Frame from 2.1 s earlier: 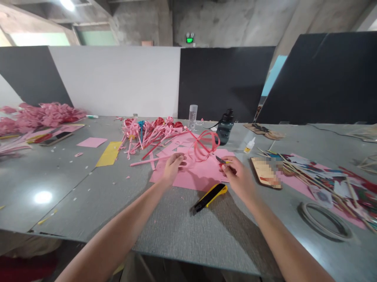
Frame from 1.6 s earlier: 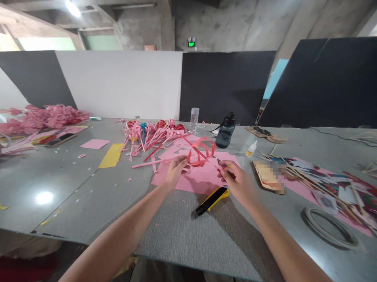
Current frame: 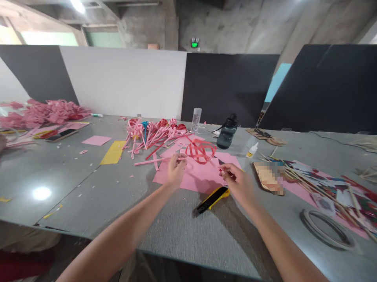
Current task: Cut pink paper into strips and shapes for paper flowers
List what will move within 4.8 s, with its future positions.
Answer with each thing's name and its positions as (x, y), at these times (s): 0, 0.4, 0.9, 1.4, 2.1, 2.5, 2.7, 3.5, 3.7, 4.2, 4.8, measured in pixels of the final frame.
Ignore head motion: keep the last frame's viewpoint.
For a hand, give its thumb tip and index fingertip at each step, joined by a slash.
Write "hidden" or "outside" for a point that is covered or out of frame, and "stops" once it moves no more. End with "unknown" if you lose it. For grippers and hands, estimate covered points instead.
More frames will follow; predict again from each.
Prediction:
curled pink-red paper strip: (200, 150) (204, 152) (203, 150) (203, 152) (205, 151) (208, 151) (194, 139) (181, 139) stops
red and yellow scissors: (227, 169) (227, 169) (227, 169) (228, 169) (229, 170) (233, 170) (219, 153) (227, 168) stops
left hand: (186, 161)/(186, 158) (181, 158)/(180, 155) (181, 159)/(180, 155) (181, 160)/(180, 156) (181, 161)/(182, 157) (185, 167)/(188, 163) (191, 176)/(191, 169) (176, 164)/(174, 155) (175, 164)/(172, 156) (178, 168)/(172, 158) (171, 171)/(173, 166)
right hand: (223, 172)/(219, 169) (224, 171)/(221, 169) (224, 171)/(221, 169) (222, 173)/(223, 170) (225, 170)/(223, 170) (225, 169)/(224, 168) (211, 148)/(210, 145) (231, 172)/(228, 169) stops

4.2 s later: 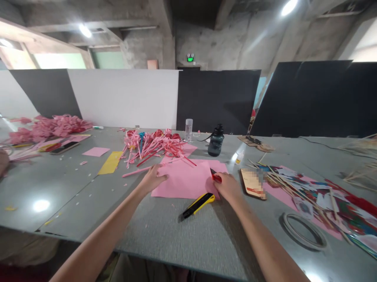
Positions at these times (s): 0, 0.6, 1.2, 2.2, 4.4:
large pink paper sheet: (186, 179) (185, 183) (179, 180) (174, 178) hidden
left hand: (167, 176)/(163, 166) (161, 179)/(164, 174) (160, 175)/(159, 168) (159, 170)/(160, 165) unknown
right hand: (216, 181)/(213, 178) (216, 180)/(213, 176) (212, 181)/(210, 176) (212, 178)/(211, 174) (243, 181)/(258, 172)

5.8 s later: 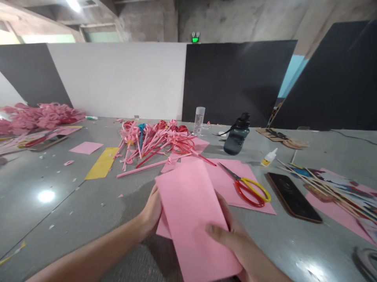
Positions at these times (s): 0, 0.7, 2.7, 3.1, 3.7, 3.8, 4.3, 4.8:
large pink paper sheet: (194, 218) (200, 206) (253, 171) (237, 174) (222, 181) (219, 183) (212, 187) (212, 188)
right hand: (208, 221)/(210, 189) (208, 207)/(207, 189) (254, 180)/(261, 172) (244, 184)/(248, 173) (229, 191)/(229, 178) (225, 193)/(227, 180) (217, 198)/(224, 182) (218, 199)/(222, 182)

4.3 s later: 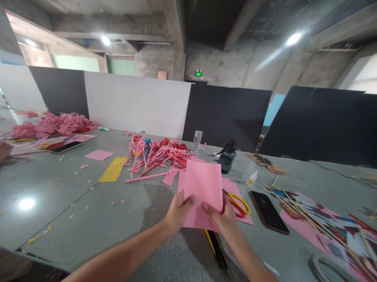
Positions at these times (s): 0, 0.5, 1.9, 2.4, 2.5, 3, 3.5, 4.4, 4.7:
large pink paper sheet: (203, 193) (203, 194) (203, 196) (204, 197) (204, 197) (204, 202) (198, 192) (197, 189) (202, 183)
left hand: (198, 195)/(199, 198) (196, 194)/(194, 206) (197, 195)/(194, 206) (197, 196)/(190, 208) (196, 195)/(192, 208) (196, 196)/(187, 209) (190, 191)/(184, 202) (189, 188)/(187, 199) (178, 183)/(191, 190)
right hand: (205, 201)/(212, 192) (206, 201)/(211, 192) (210, 199)/(209, 193) (211, 199)/(210, 193) (211, 199)/(209, 194) (219, 196)/(209, 198) (214, 200)/(207, 211) (211, 202)/(218, 219) (218, 199)/(215, 211)

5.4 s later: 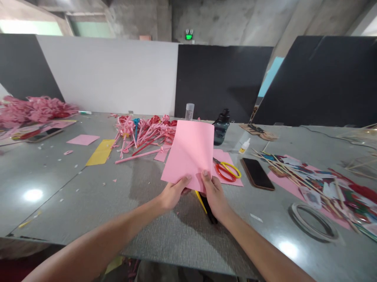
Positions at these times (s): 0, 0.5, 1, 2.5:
large pink paper sheet: (191, 154) (192, 151) (196, 150) (208, 167)
left hand: (192, 173)/(185, 189) (187, 171)/(179, 182) (195, 177)/(182, 189) (199, 194)/(190, 199)
right hand: (202, 170)/(198, 183) (195, 176)/(200, 193) (197, 175)/(200, 191) (242, 157)/(234, 163)

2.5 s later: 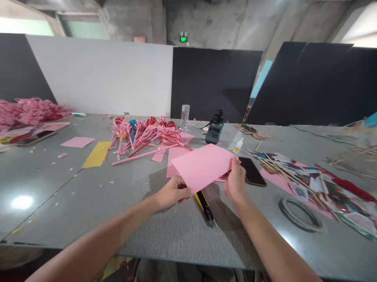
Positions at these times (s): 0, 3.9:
large pink paper sheet: (203, 166) (185, 155)
left hand: (195, 192)/(187, 197) (176, 162)/(180, 160)
right hand: (235, 155)/(228, 161) (211, 193)/(202, 193)

